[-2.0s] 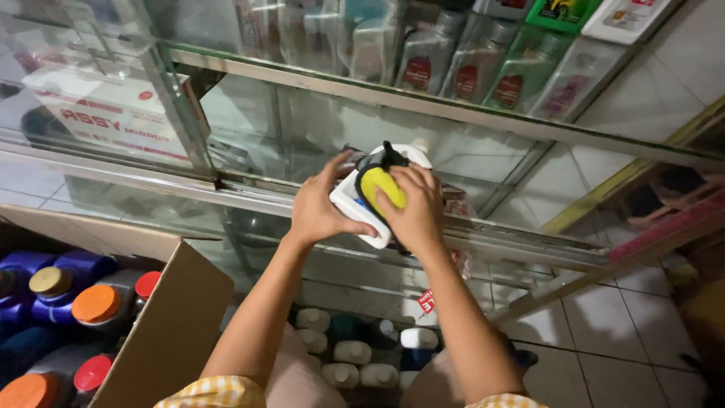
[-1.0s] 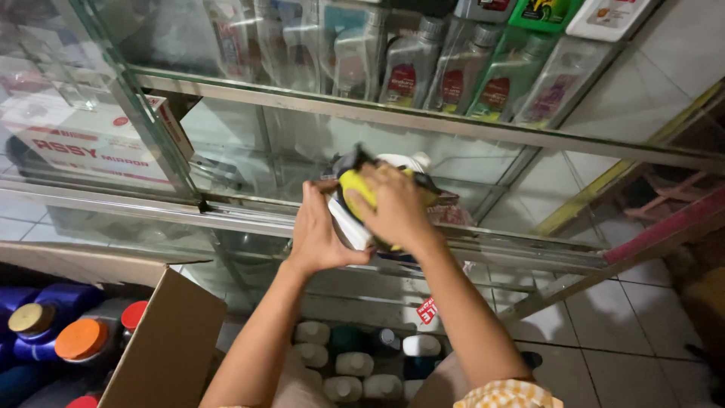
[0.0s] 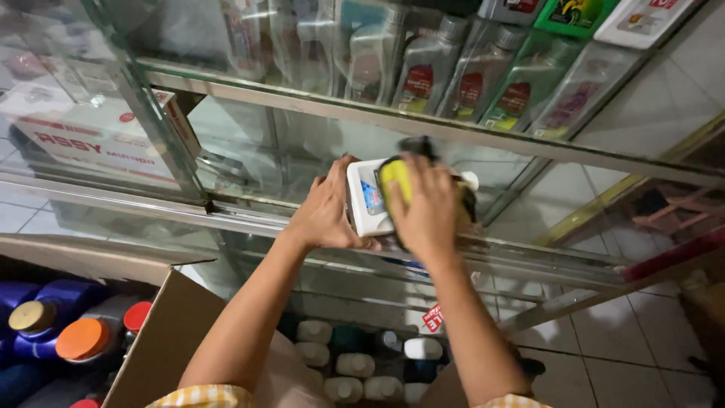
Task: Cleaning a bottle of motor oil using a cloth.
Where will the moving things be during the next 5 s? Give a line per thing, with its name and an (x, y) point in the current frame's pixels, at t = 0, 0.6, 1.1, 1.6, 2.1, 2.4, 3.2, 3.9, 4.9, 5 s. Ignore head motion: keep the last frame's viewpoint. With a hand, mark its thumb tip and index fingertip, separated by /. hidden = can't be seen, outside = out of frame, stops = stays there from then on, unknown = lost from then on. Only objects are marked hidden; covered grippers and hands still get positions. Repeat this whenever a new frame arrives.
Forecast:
white Shell Helix motor oil bottle: (394, 196) (401, 193) (403, 192) (404, 194) (401, 194) (394, 195) (389, 195) (394, 196) (390, 194) (404, 177)
yellow and grey cloth: (412, 184) (437, 205) (441, 206) (519, 187) (457, 183) (431, 181) (423, 190) (436, 188) (393, 170) (367, 187)
right hand: (392, 184)/(400, 159) (428, 200)/(445, 159) (401, 246)/(454, 213) (547, 206)/(551, 191) (512, 145)/(504, 133) (471, 141)/(465, 135) (429, 214)/(453, 176) (408, 205)/(436, 174) (373, 189)/(383, 168) (349, 209)/(354, 187)

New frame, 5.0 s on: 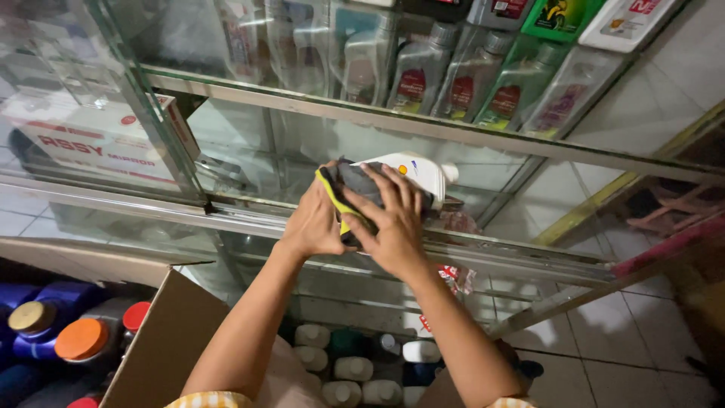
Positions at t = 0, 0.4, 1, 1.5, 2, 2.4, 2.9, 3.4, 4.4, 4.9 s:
white Shell Helix motor oil bottle: (399, 181) (384, 197) (390, 198) (391, 198) (389, 201) (392, 205) (394, 199) (398, 203) (397, 204) (393, 206)
yellow and grey cloth: (362, 190) (378, 168) (419, 199) (425, 199) (373, 178) (409, 166) (436, 163) (445, 165) (397, 207) (414, 166)
right hand: (346, 212)/(350, 191) (364, 181)/(374, 164) (399, 212)/(408, 201) (409, 211)/(420, 202) (360, 188)/(374, 174) (355, 152)/(372, 163) (429, 151)/(438, 158) (452, 151)/(448, 162) (387, 222)/(384, 207) (399, 171)/(415, 170)

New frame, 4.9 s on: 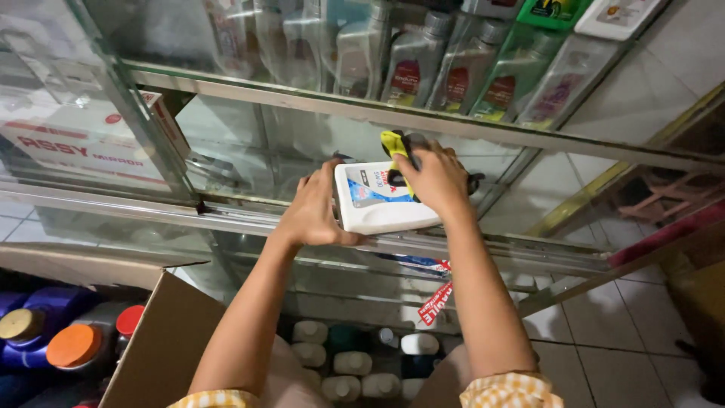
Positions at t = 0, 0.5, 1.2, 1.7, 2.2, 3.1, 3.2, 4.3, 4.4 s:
white Shell Helix motor oil bottle: (387, 197) (390, 195) (385, 194) (388, 177) (366, 170) (374, 170) (365, 168) (365, 175) (367, 174)
yellow and grey cloth: (408, 156) (392, 204) (372, 162) (415, 150) (341, 150) (341, 150) (376, 147) (444, 153) (448, 154)
left hand: (361, 244)/(344, 163) (359, 246)/(345, 166) (359, 239)/(341, 165) (358, 212)/(329, 154) (347, 197)/(318, 147) (350, 207)/(333, 162) (351, 208)/(333, 161) (364, 199)/(326, 162) (366, 203)/(327, 163)
right hand: (393, 162)/(408, 160) (383, 221)/(386, 204) (350, 175)/(364, 156) (393, 143)/(416, 137) (330, 169)/(329, 149) (330, 172)/(336, 145) (352, 158)/(369, 137) (434, 149)/(451, 148) (438, 151)/(455, 156)

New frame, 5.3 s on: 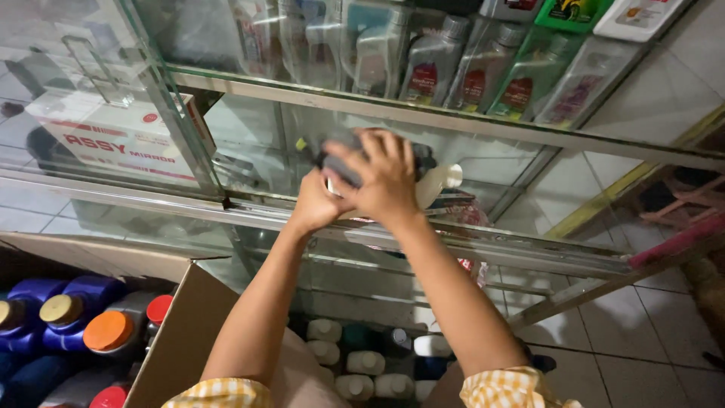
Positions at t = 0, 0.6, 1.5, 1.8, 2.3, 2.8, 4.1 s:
white Shell Helix motor oil bottle: (391, 181) (370, 177) (378, 176) (366, 180) (375, 179) (381, 182) (366, 178)
yellow and grey cloth: (357, 159) (398, 155) (415, 149) (392, 152) (438, 154) (444, 170) (409, 160)
left hand: (375, 204)/(348, 168) (375, 198)/(345, 169) (372, 193)/(344, 169) (342, 157)/(341, 172) (346, 164)/(343, 171) (341, 162)/(341, 175) (342, 158)/(330, 139)
right hand: (329, 168)/(331, 148) (379, 175)/(386, 148) (399, 139)/(418, 137) (366, 165)/(371, 144) (417, 161)/(434, 145) (451, 142)/(445, 158) (380, 171)/(393, 154)

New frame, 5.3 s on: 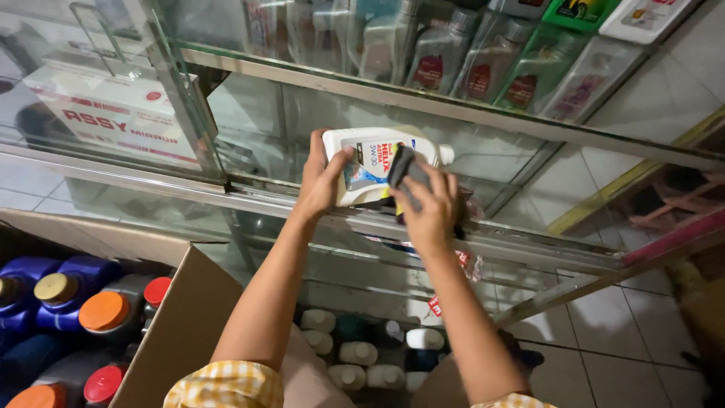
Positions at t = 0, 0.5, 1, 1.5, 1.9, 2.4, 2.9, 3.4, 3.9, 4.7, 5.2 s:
white Shell Helix motor oil bottle: (379, 165) (381, 167) (385, 167) (376, 173) (382, 174) (376, 170) (387, 173) (391, 174) (398, 175) (391, 171) (380, 182)
yellow and grey cloth: (412, 178) (415, 185) (382, 184) (387, 146) (433, 155) (423, 155) (449, 175) (457, 161) (468, 161) (441, 159) (410, 160)
left hand: (354, 147)/(339, 131) (354, 151)/(342, 131) (351, 151)/(343, 132) (353, 156)/(345, 132) (351, 153)/(342, 132) (352, 151)/(343, 132) (353, 152)/(342, 132) (374, 182)/(351, 157) (381, 203)/(353, 151) (372, 199)/(353, 162) (367, 206)/(353, 167)
right hand: (385, 192)/(400, 181) (393, 198)/(403, 189) (365, 189)/(376, 181) (356, 144)/(367, 134) (432, 133)/(441, 146) (388, 158)/(405, 139) (436, 141)/(438, 152) (462, 137)/(460, 149) (495, 132)/(471, 143) (418, 157)/(432, 155) (365, 152)/(383, 148)

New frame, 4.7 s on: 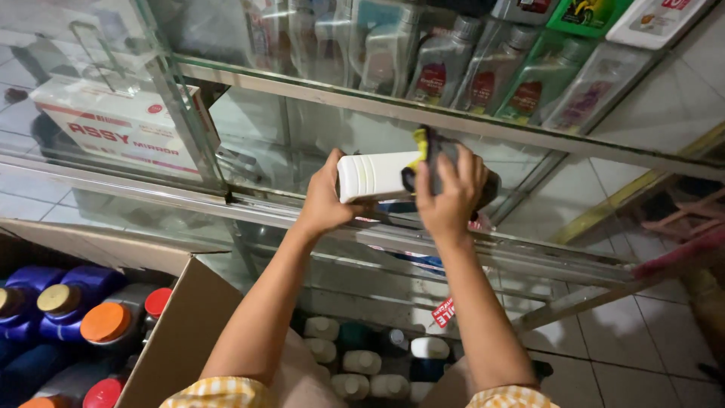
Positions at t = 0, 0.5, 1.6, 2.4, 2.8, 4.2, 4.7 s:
white Shell Helix motor oil bottle: (390, 177) (379, 189) (386, 176) (387, 152) (391, 156) (392, 181) (392, 181)
yellow and grey cloth: (439, 164) (409, 166) (433, 164) (368, 162) (359, 170) (436, 155) (399, 160)
left hand: (372, 206)/(352, 169) (367, 213)/(352, 174) (379, 220)/(348, 142) (367, 206)/(335, 147) (373, 216)/(334, 146) (379, 229)/(345, 161) (377, 231)/(345, 167)
right hand: (416, 163)/(430, 161) (363, 159)/(382, 155) (412, 158)/(424, 150) (324, 165)/(323, 151) (336, 189)/(331, 162) (419, 137)/(430, 143) (347, 172)/(354, 157)

